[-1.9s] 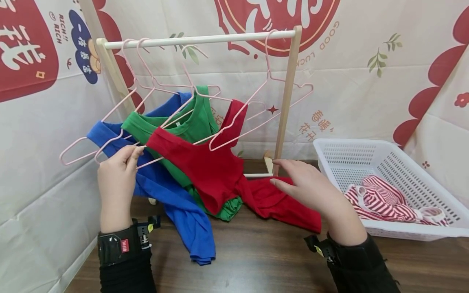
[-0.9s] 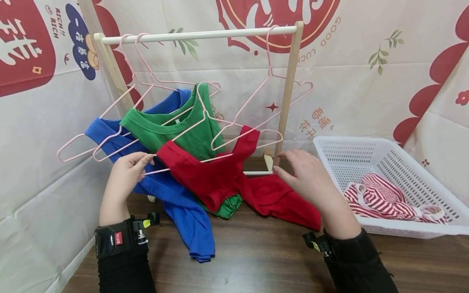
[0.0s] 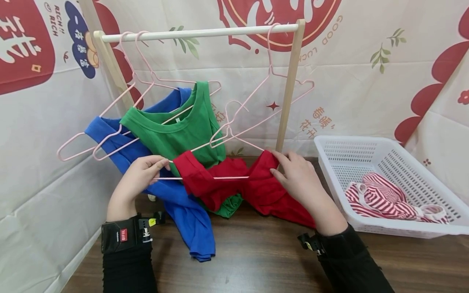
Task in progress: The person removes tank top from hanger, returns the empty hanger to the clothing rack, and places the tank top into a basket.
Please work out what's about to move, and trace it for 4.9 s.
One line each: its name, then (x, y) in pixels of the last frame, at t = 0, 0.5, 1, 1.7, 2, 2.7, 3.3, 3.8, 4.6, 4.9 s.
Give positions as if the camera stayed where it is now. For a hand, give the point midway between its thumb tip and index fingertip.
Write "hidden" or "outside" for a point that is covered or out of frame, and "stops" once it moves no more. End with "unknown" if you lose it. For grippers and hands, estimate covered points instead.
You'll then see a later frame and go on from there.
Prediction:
red tank top: (245, 186) (244, 185) (245, 189) (248, 193) (248, 191) (253, 186) (258, 187) (259, 187) stops
pink hanger: (230, 138) (235, 146) (241, 155) (249, 165) (250, 159) (257, 142) (278, 154) (273, 156) (278, 150) (291, 142)
left hand: (176, 164) (179, 168) (184, 173) (192, 177) (190, 173) (187, 167) (205, 171) (216, 170) (224, 173) (218, 171)
right hand: (280, 162) (281, 173) (285, 182) (287, 193) (287, 191) (298, 165) (291, 159) (287, 160) (294, 154) (305, 147)

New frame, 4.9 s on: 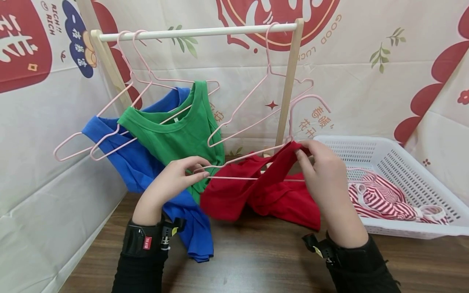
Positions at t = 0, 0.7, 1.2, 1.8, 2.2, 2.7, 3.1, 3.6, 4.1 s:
red tank top: (260, 187) (262, 189) (262, 189) (262, 192) (262, 192) (261, 191) (261, 192) (261, 193) (260, 202)
pink hanger: (290, 142) (289, 143) (274, 136) (252, 124) (237, 119) (226, 114) (221, 112) (213, 104) (205, 91)
left hand: (217, 171) (213, 169) (195, 160) (173, 155) (159, 153) (150, 152) (145, 151) (141, 150) (138, 146)
right hand: (303, 147) (301, 149) (301, 151) (305, 151) (306, 150) (312, 149) (314, 150) (313, 154) (301, 155)

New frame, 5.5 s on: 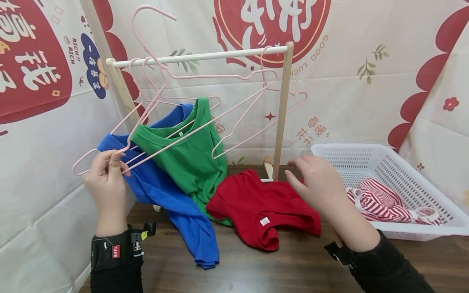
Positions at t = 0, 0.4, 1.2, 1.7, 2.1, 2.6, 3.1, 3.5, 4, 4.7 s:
pink hanger: (168, 80) (170, 90) (214, 82) (233, 83) (240, 89) (244, 92) stops
left hand: (129, 152) (128, 155) (178, 142) (198, 136) (204, 137) (208, 139) (210, 140) (214, 146) (229, 167) (242, 183)
right hand: (295, 169) (295, 175) (289, 176) (286, 178) (286, 180) (284, 182) (278, 184) (275, 185) (266, 191) (257, 215)

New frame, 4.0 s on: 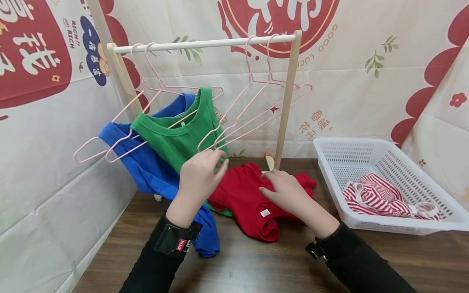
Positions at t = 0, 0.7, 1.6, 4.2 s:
red tank top: (256, 200) (265, 196) (268, 192) (371, 150)
left hand: (233, 159) (244, 175) (249, 179) (257, 172)
right hand: (268, 184) (258, 207) (280, 183) (427, 128)

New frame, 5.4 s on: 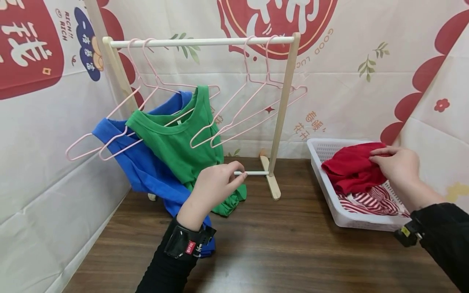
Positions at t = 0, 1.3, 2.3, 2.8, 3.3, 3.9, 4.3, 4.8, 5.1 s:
red tank top: hidden (342, 176) (357, 175) stops
green tank top: (188, 145) (188, 145) (188, 145) (188, 145) (188, 145) (188, 145) (188, 145) (188, 145) (199, 147)
left hand: (252, 174) (252, 176) (251, 174) (232, 153) (186, 134) (158, 124) (157, 121) (154, 123) (148, 128)

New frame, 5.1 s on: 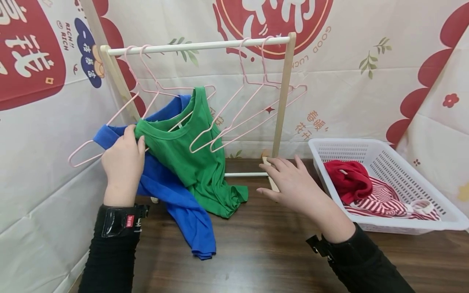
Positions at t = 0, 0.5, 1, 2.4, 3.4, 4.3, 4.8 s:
green tank top: (191, 151) (193, 150) (196, 146) (205, 158) (203, 170) (211, 181) (215, 185)
pink hanger: (159, 92) (163, 91) (168, 81) (177, 103) (188, 119) (206, 141) (215, 148)
left hand: (146, 132) (146, 136) (150, 128) (159, 149) (167, 155) (182, 168) (189, 173)
right hand: (266, 178) (264, 176) (264, 174) (277, 172) (273, 175) (273, 172) (274, 169)

